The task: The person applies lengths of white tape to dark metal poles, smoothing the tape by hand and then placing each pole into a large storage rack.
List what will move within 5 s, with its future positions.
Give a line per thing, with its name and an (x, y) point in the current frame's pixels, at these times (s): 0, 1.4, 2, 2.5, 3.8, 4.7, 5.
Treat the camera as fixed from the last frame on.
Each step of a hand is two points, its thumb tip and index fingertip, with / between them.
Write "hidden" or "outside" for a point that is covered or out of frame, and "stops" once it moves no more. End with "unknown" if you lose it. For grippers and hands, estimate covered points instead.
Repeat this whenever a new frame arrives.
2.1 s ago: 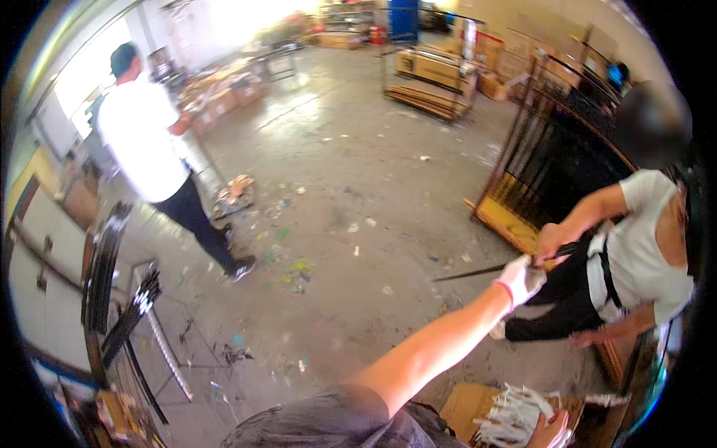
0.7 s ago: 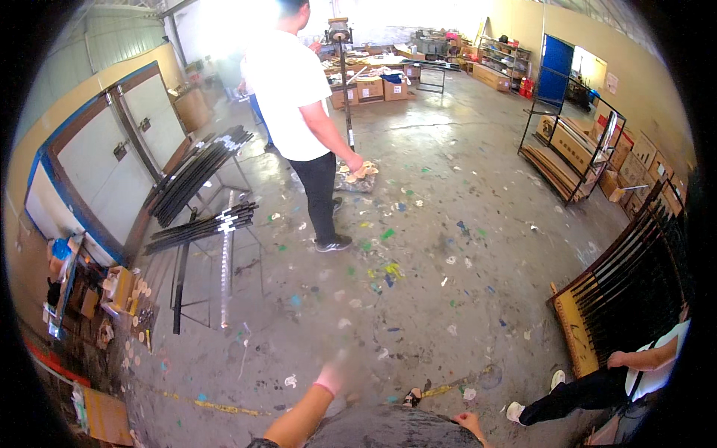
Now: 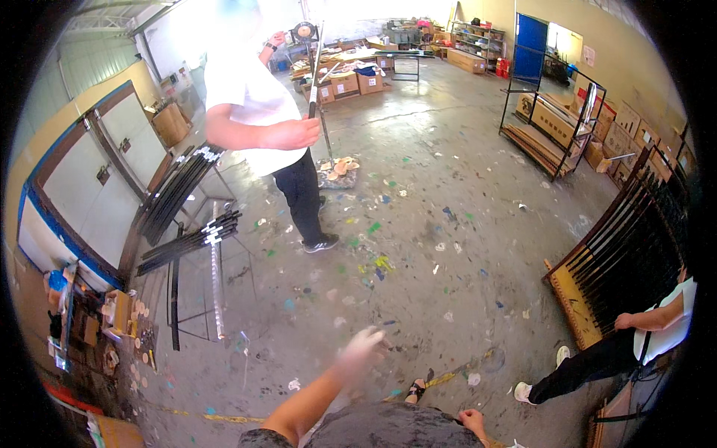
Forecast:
dark pole: (317, 67) (491, 178) (486, 187) (517, 220) (471, 209) (480, 209) (478, 209)
white tape strip: (314, 94) (465, 229) (466, 248) (491, 272) (538, 307) (542, 313) (542, 314)
left hand: (383, 336)/(385, 335) (457, 276)/(460, 266) (461, 295)/(459, 282) (482, 320)/(486, 303) (456, 291)/(455, 289) (460, 279)/(460, 279) (462, 277)/(461, 280)
right hand: (460, 413)/(461, 416) (473, 282)/(478, 271) (477, 288)/(482, 291) (494, 319)/(503, 309) (624, 363)/(622, 367) (627, 382)/(624, 386) (625, 386)/(623, 390)

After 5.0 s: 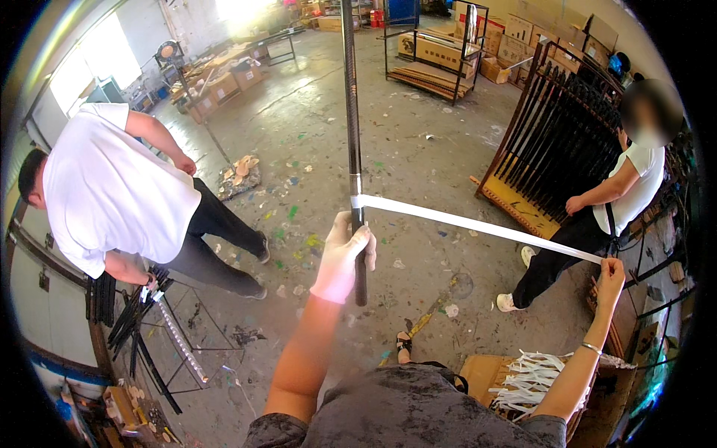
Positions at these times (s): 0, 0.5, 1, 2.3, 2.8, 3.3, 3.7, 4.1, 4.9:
dark pole: (354, 151) (353, 154) (345, 144) (522, 240) (546, 205) hidden hidden hidden hidden
white tape strip: (476, 226) (479, 230) (473, 261) hidden hidden hidden hidden hidden hidden
bundle of white tape strips: (529, 381) (529, 381) (529, 381) (529, 381) (534, 380) (484, 349) (646, 253) hidden hidden
left hand: (364, 223)/(366, 228) (364, 225)/(365, 227) (358, 231)/(355, 234) (532, 240)/(533, 242) (423, 257)/(427, 264) (305, 312)/(314, 316) (323, 308)/(329, 311) (365, 308)/(369, 310) (334, 340)/(333, 329)
right hand: (606, 261)/(605, 265) (607, 267)/(607, 271) (589, 305)/(590, 309) (578, 401)/(590, 395) (545, 401)/(546, 398) (450, 299)/(450, 297) (628, 384)/(632, 386) outside (460, 310)/(461, 313)

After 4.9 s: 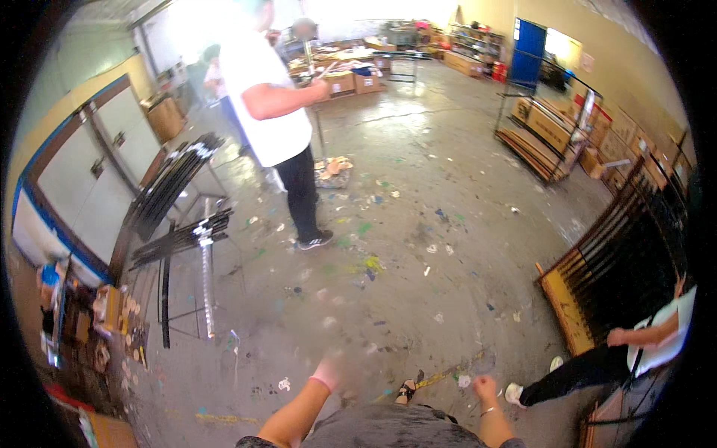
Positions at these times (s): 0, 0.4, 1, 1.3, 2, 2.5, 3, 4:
left hand: (358, 363)/(361, 352) (344, 366)/(349, 363) (344, 370)/(349, 368) (350, 377)/(353, 372) (350, 370)/(357, 370) (354, 364)/(366, 369) (347, 361)/(354, 363) (353, 362)/(363, 367)
right hand: (475, 383)/(474, 385) (466, 408)/(465, 411) (447, 415)/(448, 418) (454, 421)/(454, 423) (454, 421)/(454, 423) (454, 410)/(450, 414) stops

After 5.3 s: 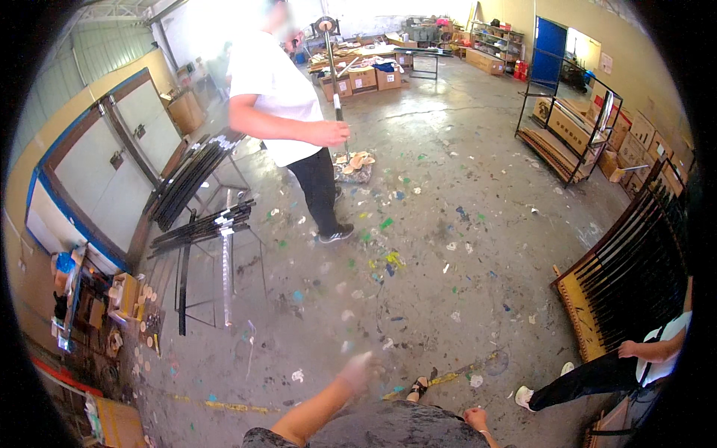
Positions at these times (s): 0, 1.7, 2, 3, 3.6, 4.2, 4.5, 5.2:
dark pole: (333, 78) (509, 189) (505, 187) (456, 190) (495, 207) (510, 212) (509, 203) (507, 209)
white tape strip: (336, 101) (484, 238) (478, 245) (465, 294) (545, 312) (559, 323) (556, 323) (557, 334)
left hand: (376, 366)/(379, 363) (474, 282)/(479, 267) (466, 286)/(470, 276) (446, 333)/(450, 323) (482, 301)/(480, 299) (494, 286)/(496, 287) (492, 280)/(493, 283) (488, 281)/(489, 282)
right hand: (466, 414)/(465, 416) (490, 273)/(495, 264) (485, 283)/(488, 279) (538, 290)/(542, 288) (622, 363)/(621, 367) (626, 392)/(623, 396) (625, 400)/(622, 404) (621, 415)/(620, 419)

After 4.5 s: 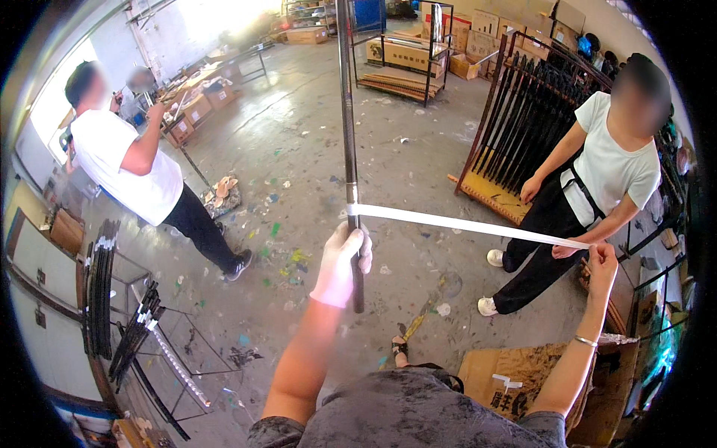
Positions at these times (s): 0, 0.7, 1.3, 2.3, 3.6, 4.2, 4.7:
dark pole: (350, 151) (354, 157) (357, 218) (463, 230) hidden hidden hidden
white tape strip: (468, 225) (476, 234) (486, 333) (548, 378) hidden hidden hidden
left hand: (360, 232)/(364, 233) (363, 234)/(366, 233) (384, 246)/(385, 252) (490, 223)/(495, 217) (316, 376)/(317, 364) (320, 364)/(327, 359) (326, 356)/(326, 351)
right hand: (594, 247)/(594, 250) (602, 260)/(603, 263) (585, 361)/(589, 365) (587, 389)/(591, 390) (452, 323)/(454, 324) (468, 357)/(471, 360) (453, 336)/(456, 342)

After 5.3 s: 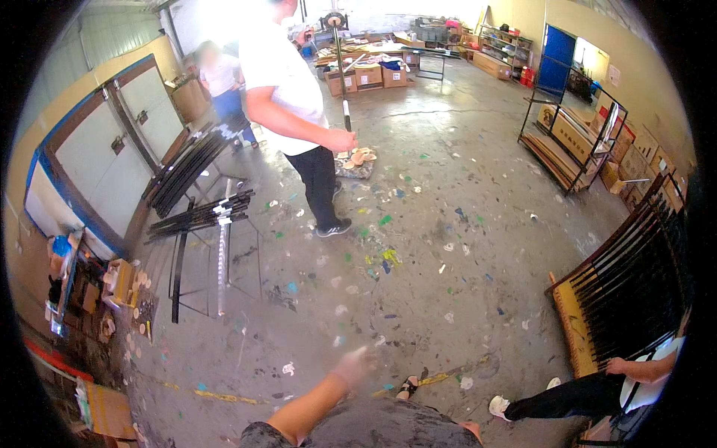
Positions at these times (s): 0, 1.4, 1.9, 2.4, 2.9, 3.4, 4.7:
dark pole: (342, 81) (477, 117) (473, 171) (483, 188) (500, 191) (496, 193) (473, 213)
white tape strip: (345, 108) (421, 163) (452, 217) (460, 235) (468, 247) (468, 244) (507, 294)
left hand: (368, 350)/(376, 352) (413, 190)/(409, 187) (451, 263)/(453, 253) (455, 278)/(461, 273) (458, 286)/(462, 277) (464, 287)/(466, 275) (425, 329)/(428, 327)
right hand: (460, 424)/(461, 425) (470, 406)/(469, 406) (480, 289)/(486, 277) (475, 281)/(479, 273) (484, 278)/(486, 276) (486, 291)/(486, 287) (589, 304)/(591, 303)

